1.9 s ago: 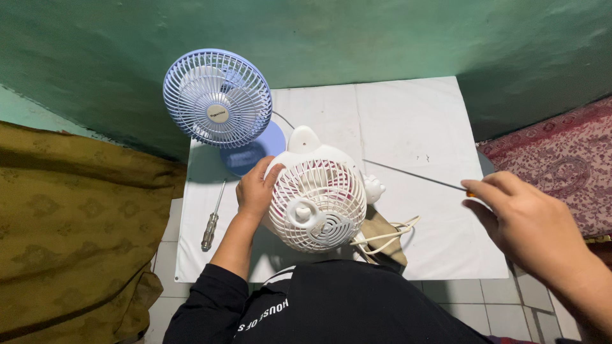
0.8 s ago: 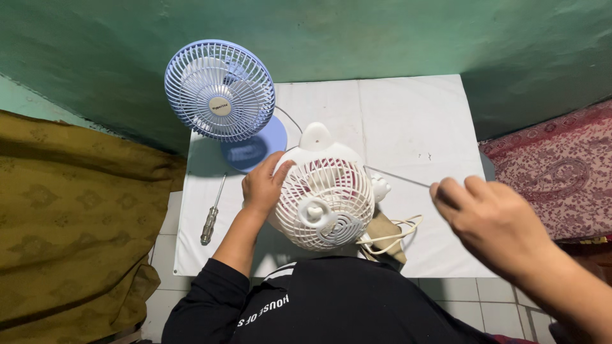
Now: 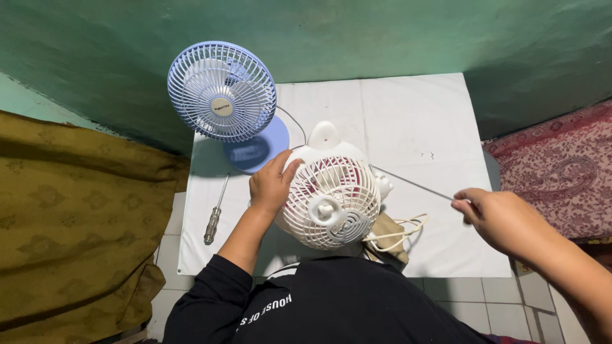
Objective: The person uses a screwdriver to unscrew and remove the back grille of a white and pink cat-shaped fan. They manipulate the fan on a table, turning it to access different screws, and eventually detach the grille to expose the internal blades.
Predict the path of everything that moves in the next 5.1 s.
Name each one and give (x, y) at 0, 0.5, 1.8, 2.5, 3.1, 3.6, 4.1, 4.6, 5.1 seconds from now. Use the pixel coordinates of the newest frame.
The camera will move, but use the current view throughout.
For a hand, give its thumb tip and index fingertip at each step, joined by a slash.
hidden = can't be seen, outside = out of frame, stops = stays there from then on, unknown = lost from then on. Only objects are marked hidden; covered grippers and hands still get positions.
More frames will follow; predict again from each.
white and pink cat-shaped fan: (330, 194) (330, 195) (319, 194) (315, 199) (313, 193) (314, 193) (322, 196) stops
long screwdriver with orange handle: (434, 192) (435, 196) (440, 181) (348, 138) (416, 192) (415, 192) (413, 188) (427, 178) (434, 184)
right hand: (455, 206)/(460, 202) (463, 209)/(463, 207) (457, 209)/(455, 209) (357, 179)/(354, 164) (443, 215)/(434, 200) (442, 216)/(435, 199) (442, 213)/(431, 192) (465, 197)/(452, 183) (464, 198)/(464, 190)

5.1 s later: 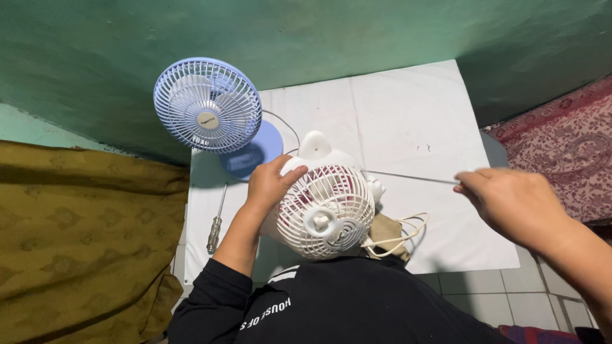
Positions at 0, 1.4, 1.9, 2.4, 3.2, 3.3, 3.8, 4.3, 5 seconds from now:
white and pink cat-shaped fan: (324, 203) (305, 196) (300, 197) (298, 196) (305, 193) (305, 193) (305, 193) (309, 192) (310, 191)
long screwdriver with orange handle: (432, 180) (422, 126) (406, 130) (362, 143) (354, 156) (352, 157) (366, 153) (411, 200) (411, 194)
left hand: (306, 170)/(295, 163) (271, 173)/(268, 153) (250, 210)/(254, 183) (250, 210)/(253, 190) (256, 205)/(259, 187) (257, 205)/(260, 186) (258, 205)/(260, 186) (260, 203)/(263, 185) (262, 202)/(263, 184)
right hand: (463, 192)/(463, 184) (429, 154)/(435, 156) (402, 167)/(401, 163) (358, 183)/(357, 180) (359, 185)/(361, 181) (359, 185)/(362, 181) (363, 183)/(371, 185) (445, 215)/(431, 204) (446, 207)/(426, 194)

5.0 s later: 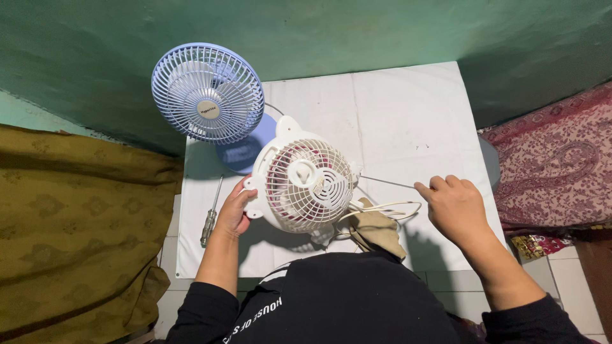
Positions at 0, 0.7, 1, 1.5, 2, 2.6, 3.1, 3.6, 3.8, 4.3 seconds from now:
long screwdriver with orange handle: (404, 185) (398, 179) (394, 176) (396, 174) (398, 173) (399, 175) (398, 176) (396, 182) (396, 179) (401, 179)
left hand: (255, 192)/(256, 174) (256, 193)/(258, 174) (256, 193)/(257, 175) (257, 191)/(259, 172) (258, 190)/(259, 170) (258, 190)/(260, 171) (259, 191)/(261, 172) (268, 202)/(263, 184) (265, 193)/(264, 179) (268, 191)/(267, 175)
right hand: (437, 199)/(418, 186) (425, 187)/(411, 176) (416, 186)/(407, 178) (421, 185)/(412, 174) (415, 187)/(416, 171) (424, 188)/(419, 181) (424, 188)/(413, 175) (417, 196)/(413, 184) (421, 194)/(409, 175) (428, 194)/(418, 179)

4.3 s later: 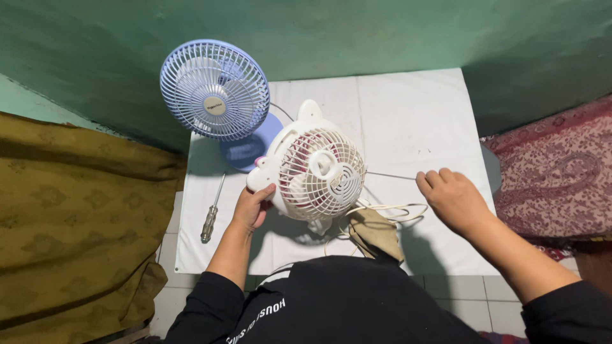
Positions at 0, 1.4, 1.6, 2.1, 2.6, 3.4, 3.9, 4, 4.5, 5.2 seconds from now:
white and pink cat-shaped fan: (315, 171) (312, 166) (313, 166) (314, 167) (318, 161) (322, 160) (316, 161) (316, 161) (317, 161) (320, 158)
long screwdriver with orange handle: (406, 178) (428, 135) (420, 121) (429, 115) (359, 213) (318, 205) (395, 228) (395, 228) (398, 228) (379, 227)
left hand: (273, 186)/(272, 171) (276, 193)/(270, 171) (278, 196)/(274, 180) (278, 195)/(277, 181) (285, 184)/(284, 173) (288, 186)/(283, 176) (283, 186)/(283, 176) (283, 186)/(283, 175) (284, 186)/(282, 175) (290, 185)/(284, 173)
right hand: (433, 192)/(423, 177) (443, 162)/(446, 158) (435, 148)/(437, 138) (433, 143)/(434, 140) (358, 218)/(359, 210) (346, 219)/(345, 212) (424, 244)/(410, 229) (426, 245)/(411, 231) (432, 244)/(419, 233) (412, 245)/(396, 226)

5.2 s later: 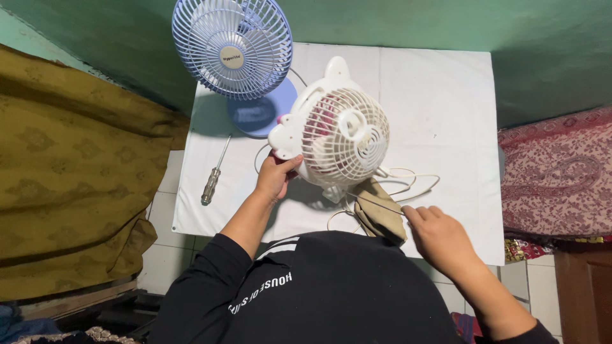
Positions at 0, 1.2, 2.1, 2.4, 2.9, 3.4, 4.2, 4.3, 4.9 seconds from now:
white and pink cat-shaped fan: (335, 133) (337, 133) (343, 133) (347, 133) (352, 137) stops
long screwdriver with orange handle: (388, 208) (386, 221) (391, 213) (394, 220) (394, 216) (396, 212) (394, 222) stops
left hand: (300, 157)/(295, 144) (332, 190)/(322, 174) (336, 189)/(327, 174) (336, 189)/(328, 173) (337, 191)/(331, 178) (338, 191)/(333, 178) (337, 191)/(334, 181) stops
right hand: (420, 230)/(406, 210) (403, 238)/(401, 225) (419, 231)/(416, 219) (410, 239)/(413, 224) (414, 236)/(413, 224) (416, 231)/(417, 220) (411, 240)/(417, 225) (416, 237)/(416, 225) (408, 236)/(407, 225)

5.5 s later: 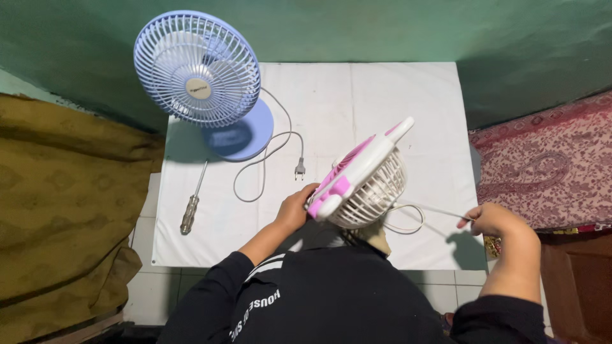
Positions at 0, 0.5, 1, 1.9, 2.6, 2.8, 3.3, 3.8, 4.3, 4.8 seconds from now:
white and pink cat-shaped fan: (361, 182) (366, 180) (370, 173) (325, 151) (322, 152) (320, 152) (325, 150) (328, 150) (341, 149) (337, 152)
long screwdriver with orange handle: (442, 212) (434, 112) (388, 124) (319, 186) (324, 182) (359, 171) (397, 217) (397, 217) (391, 217) (385, 224)
left hand: (317, 211)/(317, 186) (317, 221)/(316, 184) (330, 220)/(332, 176) (304, 179)/(316, 181) (303, 180)/(313, 180) (298, 179)/(310, 178) (302, 178)/(311, 178) (307, 180)/(317, 180) (315, 185)/(314, 182) (314, 190)/(311, 191)
right hand: (477, 235)/(464, 229) (426, 146)/(432, 145) (413, 142)/(418, 141) (338, 205)/(339, 198) (338, 197)/(347, 189) (384, 208)/(378, 191) (442, 240)/(419, 222) (444, 241)/(417, 222) (424, 228)/(411, 211) (414, 250)/(399, 225)

